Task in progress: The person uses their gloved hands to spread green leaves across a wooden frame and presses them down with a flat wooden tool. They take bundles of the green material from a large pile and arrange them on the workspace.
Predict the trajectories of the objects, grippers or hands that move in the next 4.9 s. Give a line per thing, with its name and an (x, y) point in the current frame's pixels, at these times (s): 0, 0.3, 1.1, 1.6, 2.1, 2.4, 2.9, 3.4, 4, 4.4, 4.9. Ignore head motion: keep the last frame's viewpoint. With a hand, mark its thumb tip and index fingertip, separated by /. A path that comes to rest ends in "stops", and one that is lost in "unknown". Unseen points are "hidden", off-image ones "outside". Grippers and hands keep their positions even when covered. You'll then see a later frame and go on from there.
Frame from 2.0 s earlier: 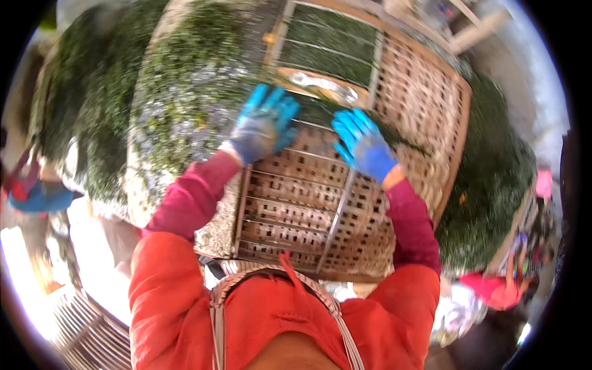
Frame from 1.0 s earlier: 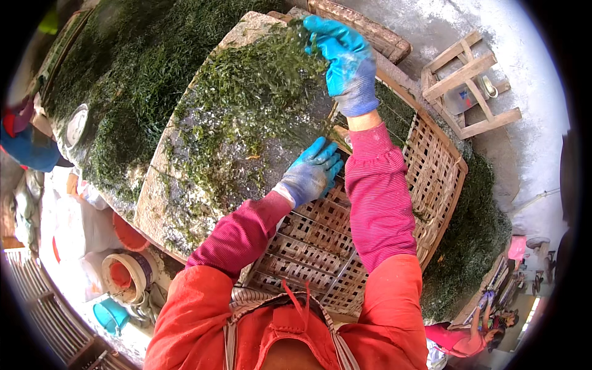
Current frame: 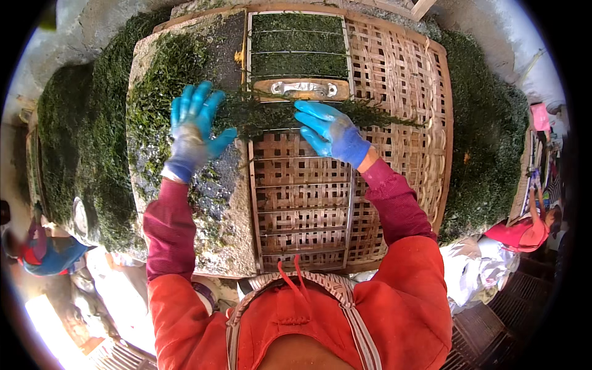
bundle of green seaweed strands: (276, 116) (321, 115) (271, 117) (284, 116) (290, 114) (324, 114) (332, 110) (314, 114) (265, 113) (328, 114) (279, 116)
left hand: (234, 126)/(227, 99) (281, 101)/(286, 83) (308, 136)/(307, 123) (217, 129)/(208, 117) (258, 129)/(247, 107) (256, 133)/(249, 116) (249, 123)/(270, 102) (269, 130)/(270, 112) (320, 140)/(318, 114) (325, 138)/(325, 118) (335, 138)/(332, 130)
right hand: (303, 131)/(295, 117) (261, 137)/(265, 130) (314, 129)/(313, 105) (301, 115)/(300, 101) (313, 130)/(303, 114) (268, 138)/(259, 126) (223, 165)/(199, 140) (183, 162)/(164, 153) (332, 134)/(330, 121) (357, 126)/(357, 91) (322, 93)/(320, 83)

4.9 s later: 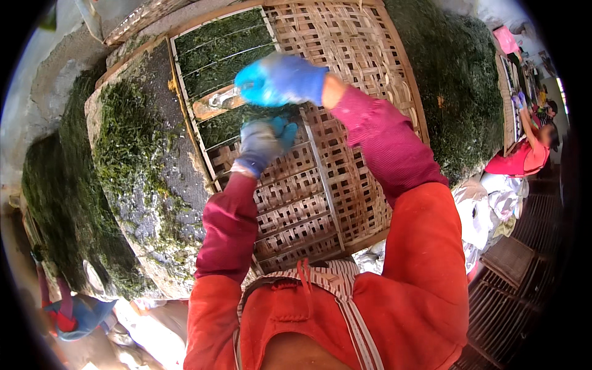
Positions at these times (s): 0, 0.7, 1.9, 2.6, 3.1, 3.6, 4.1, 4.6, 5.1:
flat wooden press with metal handle: (224, 100) (224, 100) (224, 100) (224, 100) (246, 119) (156, 186) stops
bundle of green seaweed strands: (231, 125) (260, 113) (236, 94) stops
bundle of green seaweed strands: hidden hidden hidden hidden hidden (103, 202) (117, 198) (88, 223) (74, 208)
left hand: (288, 128)/(284, 121) (247, 140)/(243, 122) (185, 170)/(175, 156) (221, 102)/(216, 87) (229, 117)/(231, 106) (129, 217)/(103, 203) (130, 216)/(119, 203) (72, 218)/(66, 207) (71, 230)/(66, 225)
right hand: (255, 91)/(252, 81) (295, 112)/(295, 101) (267, 130)/(242, 103) (295, 110)/(294, 102) (255, 82)/(253, 70) (263, 132)/(258, 113) (117, 146)/(109, 139) (124, 153)/(105, 129) (105, 201)/(106, 187)

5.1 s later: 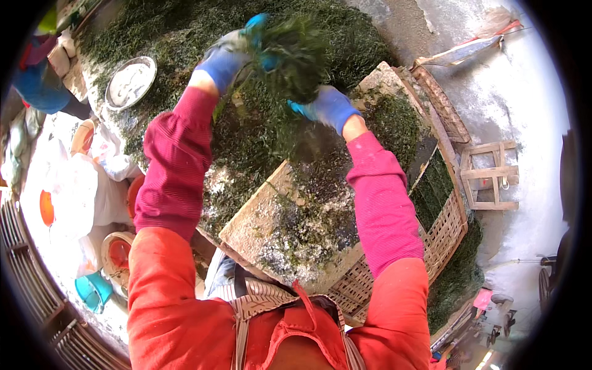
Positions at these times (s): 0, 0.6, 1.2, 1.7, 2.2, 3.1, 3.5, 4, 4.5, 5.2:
bundle of green seaweed strands: (291, 60) (291, 94) (306, 68) (326, 42) (324, 43) (321, 44) (313, 67) (334, 24) (378, 15) (394, 211)
left hand: (259, 53)/(253, 39) (301, 71)/(280, 62) (267, 158)/(261, 155) (267, 83)/(265, 86) (264, 148)/(271, 117) (277, 29)/(279, 19) (211, 84)/(198, 65) (321, 37)/(318, 37) (233, 126)/(228, 125) (389, 162)/(396, 172)
right hand: (302, 107)/(312, 101) (303, 45)/(300, 38) outside unknown

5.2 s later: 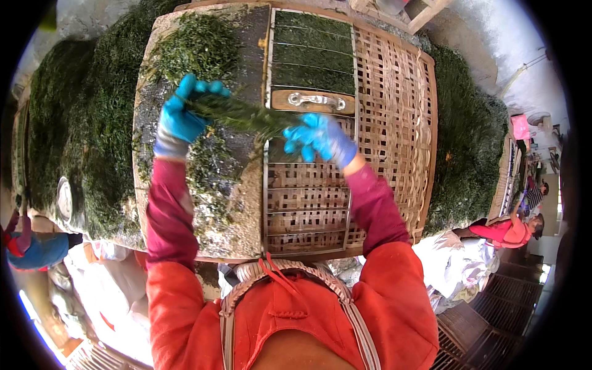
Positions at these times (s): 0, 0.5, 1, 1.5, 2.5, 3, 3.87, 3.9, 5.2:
bundle of green seaweed strands: (242, 115) (317, 127) (319, 127) (344, 130) (355, 128) (283, 119) (339, 128) (334, 127) (353, 129)
left hand: (182, 86)/(200, 85) (297, 116)/(287, 83) (302, 151)/(300, 127) (304, 146)/(304, 135) (307, 142)/(306, 121) (287, 160)/(294, 143) (228, 103)/(236, 82) (227, 99)/(234, 82) (327, 127)/(342, 110)
right hand: (291, 133)/(288, 132) (340, 132)/(340, 130) (335, 147)/(336, 130) (204, 93)/(196, 86) (185, 112)/(168, 111) (332, 127)/(303, 126) (286, 139)/(282, 126) (276, 140)/(271, 127) (291, 136)/(292, 124)

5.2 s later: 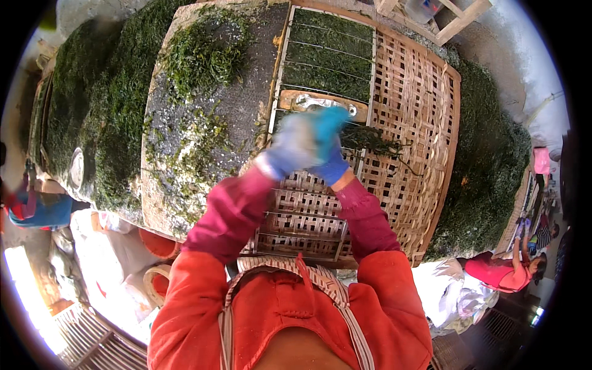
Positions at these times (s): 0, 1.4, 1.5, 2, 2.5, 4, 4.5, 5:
bundle of green seaweed strands: (356, 137) (323, 129) (329, 131) (303, 126) (333, 132) (307, 127) stops
left hand: (328, 131)/(345, 115) (307, 148)/(311, 127) (306, 148)/(309, 128) (356, 162)/(353, 138) (320, 154)/(322, 130) (217, 134)/(207, 118) (310, 148)/(317, 121) (268, 130)/(267, 119)
right hand: (292, 137)/(294, 125) (342, 137)/(336, 125) (351, 150)/(349, 135) (359, 140)/(362, 128) (351, 154)/(350, 141) (274, 142)/(261, 126) (355, 126)/(351, 111) (326, 141)/(313, 130)

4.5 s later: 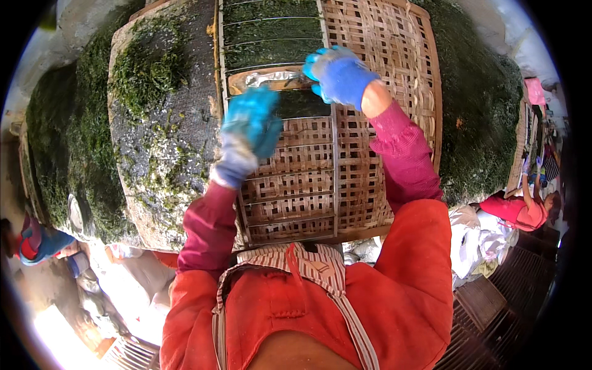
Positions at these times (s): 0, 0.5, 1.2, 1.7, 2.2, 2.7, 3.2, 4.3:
flat wooden press with metal handle: (273, 80) (273, 80) (273, 80) (273, 80) (273, 80) (273, 80) (273, 80) (305, 104)
bundle of green seaweed strands: (296, 105) (296, 105) (296, 105) (296, 105) (296, 105) (296, 105) (269, 103) hidden
left hand: (275, 127)/(275, 98) (228, 121)/(224, 110) (241, 137)/(234, 119) (144, 139)/(124, 138) (112, 114)/(110, 109) (152, 84)/(157, 66) (265, 136)/(261, 110) (299, 120)/(303, 95)
right hand: (322, 91)/(314, 77) (295, 115)/(276, 107) (314, 116)/(306, 103) (316, 117)/(306, 105) (315, 118)/(305, 106) (310, 119)/(303, 106) (285, 124)/(278, 110) (288, 145)/(288, 136)

